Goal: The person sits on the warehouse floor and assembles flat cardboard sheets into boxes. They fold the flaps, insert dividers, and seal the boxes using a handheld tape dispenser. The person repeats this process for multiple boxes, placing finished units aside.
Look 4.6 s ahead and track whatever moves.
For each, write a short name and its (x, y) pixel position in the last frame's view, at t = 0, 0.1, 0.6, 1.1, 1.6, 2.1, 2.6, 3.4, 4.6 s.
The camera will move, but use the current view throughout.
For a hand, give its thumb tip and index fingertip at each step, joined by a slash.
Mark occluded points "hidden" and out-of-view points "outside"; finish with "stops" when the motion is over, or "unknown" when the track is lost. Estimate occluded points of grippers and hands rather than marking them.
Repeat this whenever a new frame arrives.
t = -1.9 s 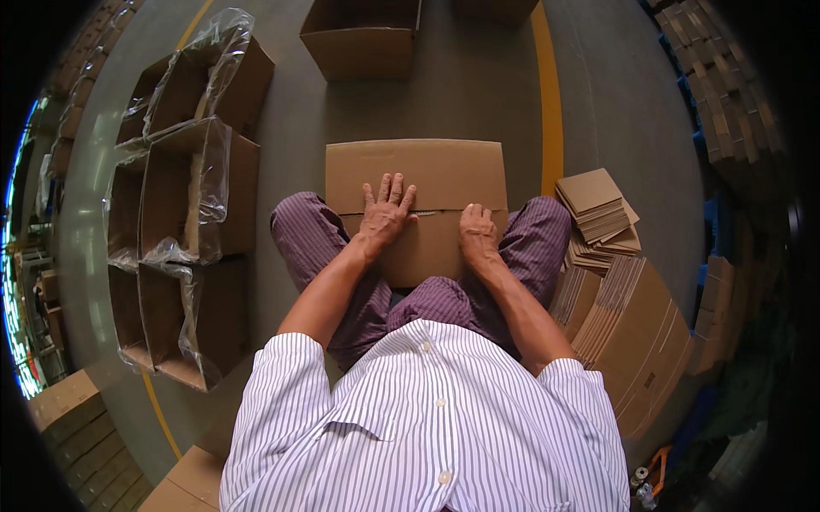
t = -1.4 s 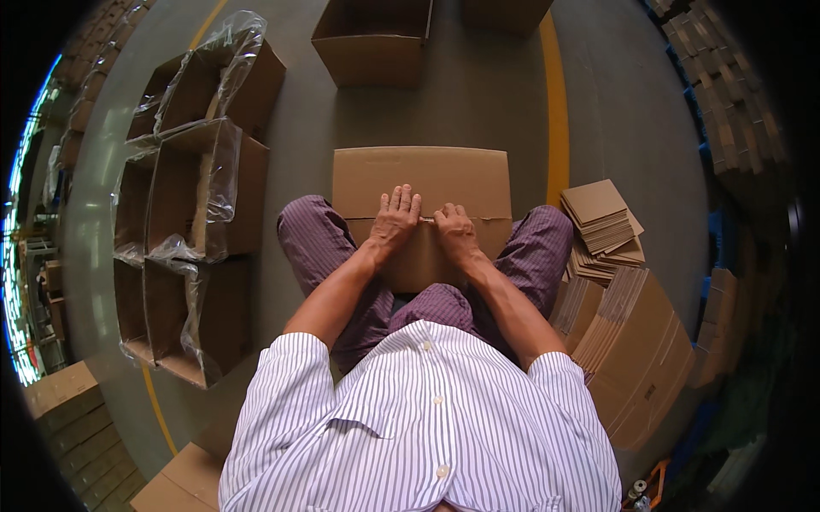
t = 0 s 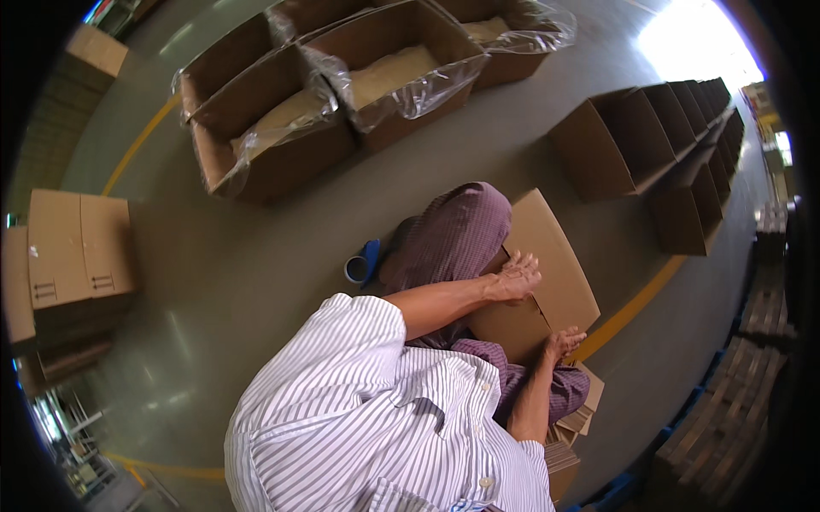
closed brown cardboard box: (528, 287) (529, 292) (539, 301) (517, 304) (519, 294) (547, 298) (569, 327) (558, 322) (558, 322)
blue handheld tape dispenser: (363, 264) (363, 264) (363, 264) (366, 257) (406, 175) (572, 334) (562, 319) (562, 333) (569, 354)
left hand: (533, 286)/(542, 273) (538, 287)/(551, 276) (383, 288)/(380, 290) (372, 278)/(372, 273) (395, 176)/(388, 149) (545, 311)/(548, 302) (550, 300)/(545, 296) (557, 320)/(544, 304) (564, 344)/(552, 318)
right hand: (574, 326)/(583, 333) (575, 330)/(583, 338) (576, 350)/(580, 357) (576, 349)/(572, 352) (568, 341)/(568, 343) (566, 326)/(557, 330) (574, 341)/(574, 340) (562, 326)/(552, 324) (553, 336)/(543, 336)

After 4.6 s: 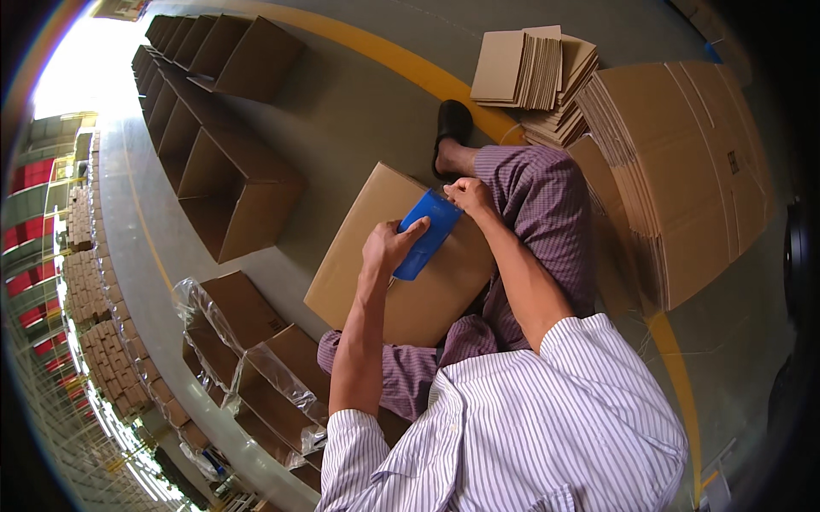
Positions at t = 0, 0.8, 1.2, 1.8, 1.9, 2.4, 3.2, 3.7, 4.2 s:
closed brown cardboard box: (401, 256) (401, 256) (397, 261) (386, 273) (386, 276) (379, 295) (373, 305) (372, 302) hidden
blue handheld tape dispenser: (425, 234) (387, 284) (387, 296) (391, 296) (391, 296) (354, 341) (356, 355) (359, 351) (350, 370)
left hand: (426, 220)/(410, 233) (388, 279)/(377, 283) (388, 290)/(379, 294) (397, 288)/(385, 292) (396, 289)/(385, 292) (356, 341)/(350, 335) (355, 356)/(352, 354) (360, 354)/(360, 348) (353, 373)/(349, 367)
right hand: (442, 187)/(449, 195) (443, 193)/(453, 200) (434, 171)/(441, 167) (392, 210)/(392, 179) (394, 208)/(393, 178) (398, 209)/(395, 181) (401, 206)/(398, 178) (352, 308)/(337, 287) unknown

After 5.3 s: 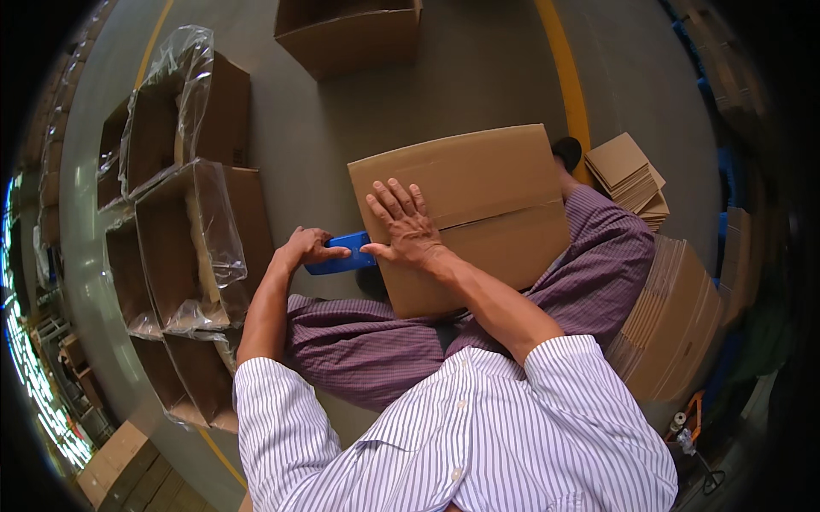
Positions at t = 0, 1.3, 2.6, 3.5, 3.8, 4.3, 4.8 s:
closed brown cardboard box: (463, 221) (472, 210) (469, 206) (478, 193) (472, 166) (452, 154) (452, 159)
blue handheld tape dispenser: (341, 253) (298, 225) (343, 258) (519, 262) stops
left hand: (347, 254)/(331, 246) (299, 190)/(288, 204) (388, 222)/(375, 218) (424, 149)/(412, 135) (382, 158)/(354, 138) (377, 213)/(360, 228) (332, 199)/(338, 205)
right hand: (366, 250)/(372, 196) (372, 231)/(362, 210) (478, 242)/(488, 208) (519, 254)/(529, 246) (519, 213)/(541, 204) (512, 158)/(522, 145) (560, 164)/(552, 161)

